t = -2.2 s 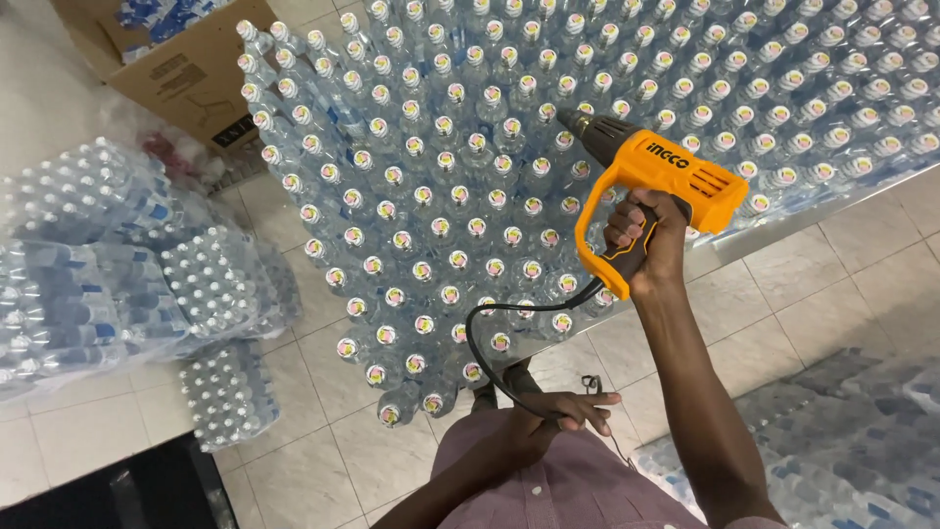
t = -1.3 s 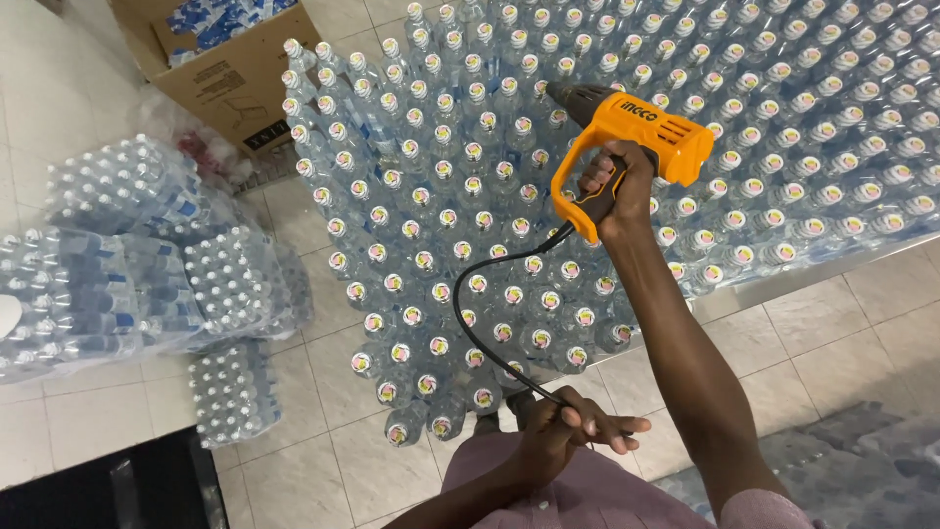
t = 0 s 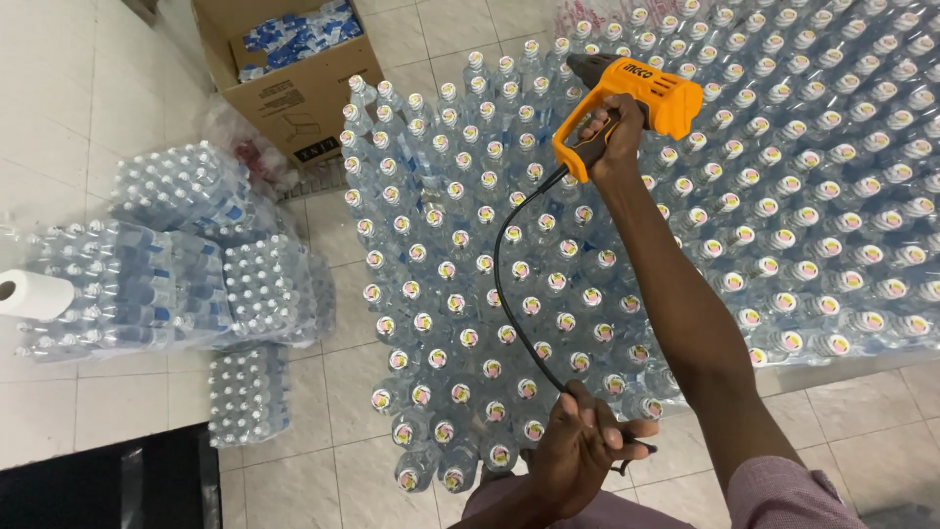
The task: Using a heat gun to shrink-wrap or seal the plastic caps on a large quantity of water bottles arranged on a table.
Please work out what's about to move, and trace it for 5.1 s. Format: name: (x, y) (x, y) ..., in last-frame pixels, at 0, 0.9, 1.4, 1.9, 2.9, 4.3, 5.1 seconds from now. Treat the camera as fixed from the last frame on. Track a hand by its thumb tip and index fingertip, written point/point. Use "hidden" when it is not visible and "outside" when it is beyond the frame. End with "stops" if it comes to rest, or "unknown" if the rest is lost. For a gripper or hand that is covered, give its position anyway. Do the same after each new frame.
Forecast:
orange heat gun: (633, 97) outside outside outside (835, 440) (749, 240) (700, 151)
black power cord: (498, 279) (653, 381) outside outside (637, 468) (549, 384) (547, 339)
left hand: (570, 401)/(594, 423) (644, 455)/(659, 492) outside outside outside outside (655, 502)/outside
right hand: (607, 98)/(609, 110) (930, 375)/(921, 383) outside outside (797, 466)/(804, 483) (723, 253)/(727, 266) (677, 160)/(679, 172)

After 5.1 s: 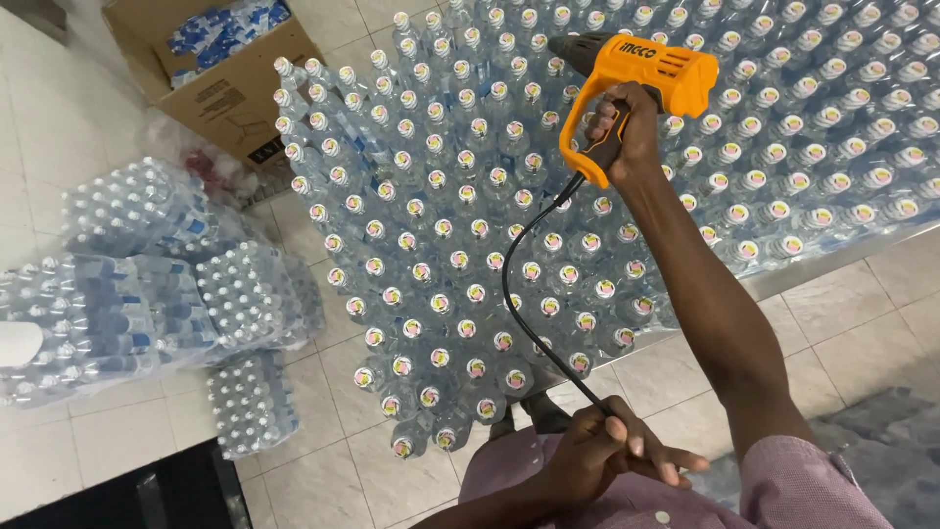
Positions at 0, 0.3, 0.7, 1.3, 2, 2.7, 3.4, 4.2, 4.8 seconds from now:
orange heat gun: (632, 78) (618, 56) (611, 23) outside (910, 166) (861, 437) (835, 388) (795, 282) (757, 204)
black power cord: (507, 291) (510, 276) (523, 247) (540, 213) (645, 332) (680, 453) (610, 432) (589, 394) (564, 350)
left hand: (627, 425)/(631, 453) (620, 406)/(633, 433) (622, 381)/(641, 404) (608, 339)/(628, 356) (691, 444)/(688, 469) outside (670, 527)/outside (672, 502)/outside (689, 474)/(695, 502)
right hand: (610, 91)/(614, 103) (595, 68)/(602, 82) (587, 37)/(591, 46) outside (887, 231)/(887, 239) (829, 466)/(835, 480) (799, 410)/(805, 418) (769, 299)/(775, 308) (732, 222)/(737, 231)

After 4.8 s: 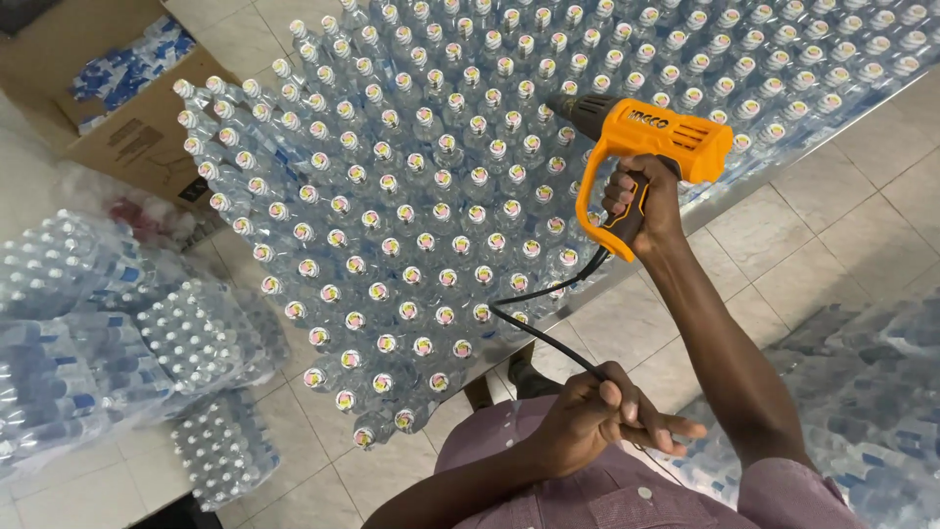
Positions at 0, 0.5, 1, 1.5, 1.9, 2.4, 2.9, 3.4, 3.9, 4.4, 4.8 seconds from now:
orange heat gun: (642, 143) (603, 102) (583, 55) (552, 25) outside outside outside outside (768, 283) (803, 299) (785, 255)
black power cord: (492, 306) (472, 283) (472, 253) (468, 229) (472, 206) (482, 182) (473, 153) (502, 206) (653, 313) (678, 306) (655, 285)
left hand: (617, 392)/(628, 416) (605, 369)/(619, 393) (599, 338)/(615, 362) (601, 303)/(618, 327) (602, 280)/(624, 302) (597, 261)/(620, 282) (556, 248)/(584, 268) (577, 280)/(593, 306) (696, 357)/(687, 387) (742, 361)/(730, 391) (728, 338)/(716, 372)
right hand: (625, 163)/(631, 170) (586, 119)/(592, 131) (564, 72)/(569, 83) (536, 41)/(543, 53) (518, 12)/(526, 23) outside outside outside (762, 321)/(765, 319) (782, 330)/(790, 338) (765, 284)/(774, 296)

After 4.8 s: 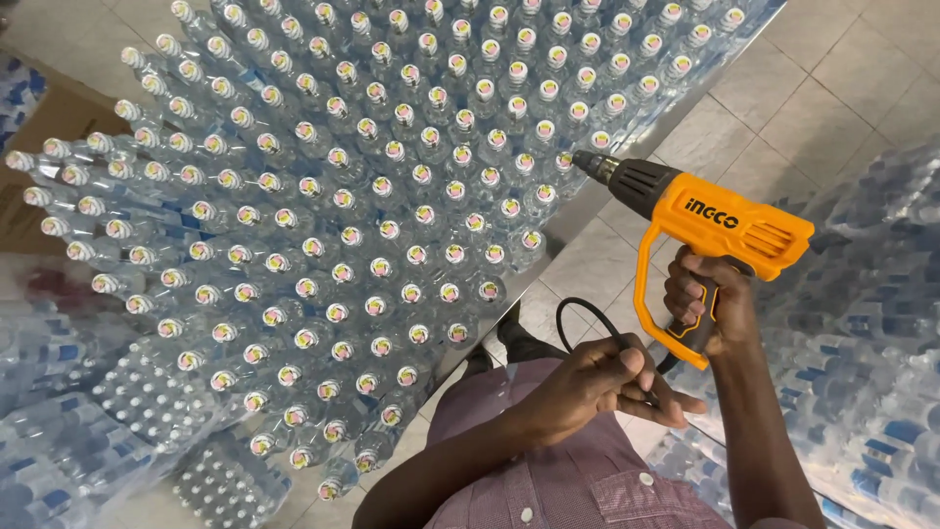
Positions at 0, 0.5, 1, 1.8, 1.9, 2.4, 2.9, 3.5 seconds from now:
orange heat gun: (701, 228) (663, 177) (623, 127) (547, 46) (536, 37) outside outside outside
black power cord: (564, 306) (539, 311) (525, 289) (470, 254) (463, 250) (446, 228) (437, 204) (419, 188)
left hand: (643, 356)/(639, 390) (644, 379)/(638, 410) (639, 367)/(633, 400) (602, 323)/(606, 354) (601, 318)/(605, 350) (590, 299)/(601, 329) (580, 274)/(592, 306) (561, 251)/(575, 280)
right hand: (685, 262)/(696, 273) (653, 216)/(665, 222) (616, 166)/(625, 172) (546, 84)/(553, 85) (537, 74)/(546, 77) (490, 23)/(498, 25) outside outside

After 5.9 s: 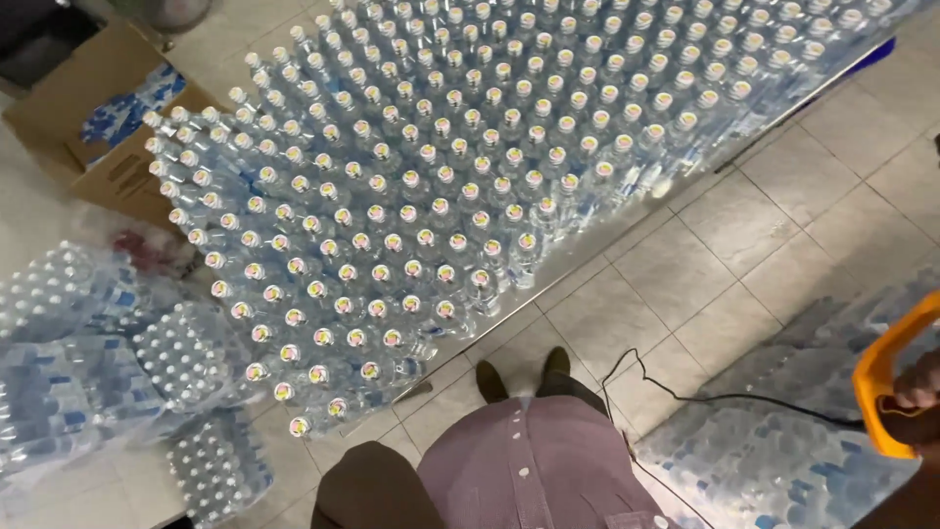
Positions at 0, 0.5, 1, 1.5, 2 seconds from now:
orange heat gun: hidden outside outside outside (792, 285)
black power cord: hidden (807, 424) (830, 409) (743, 389) (624, 369)

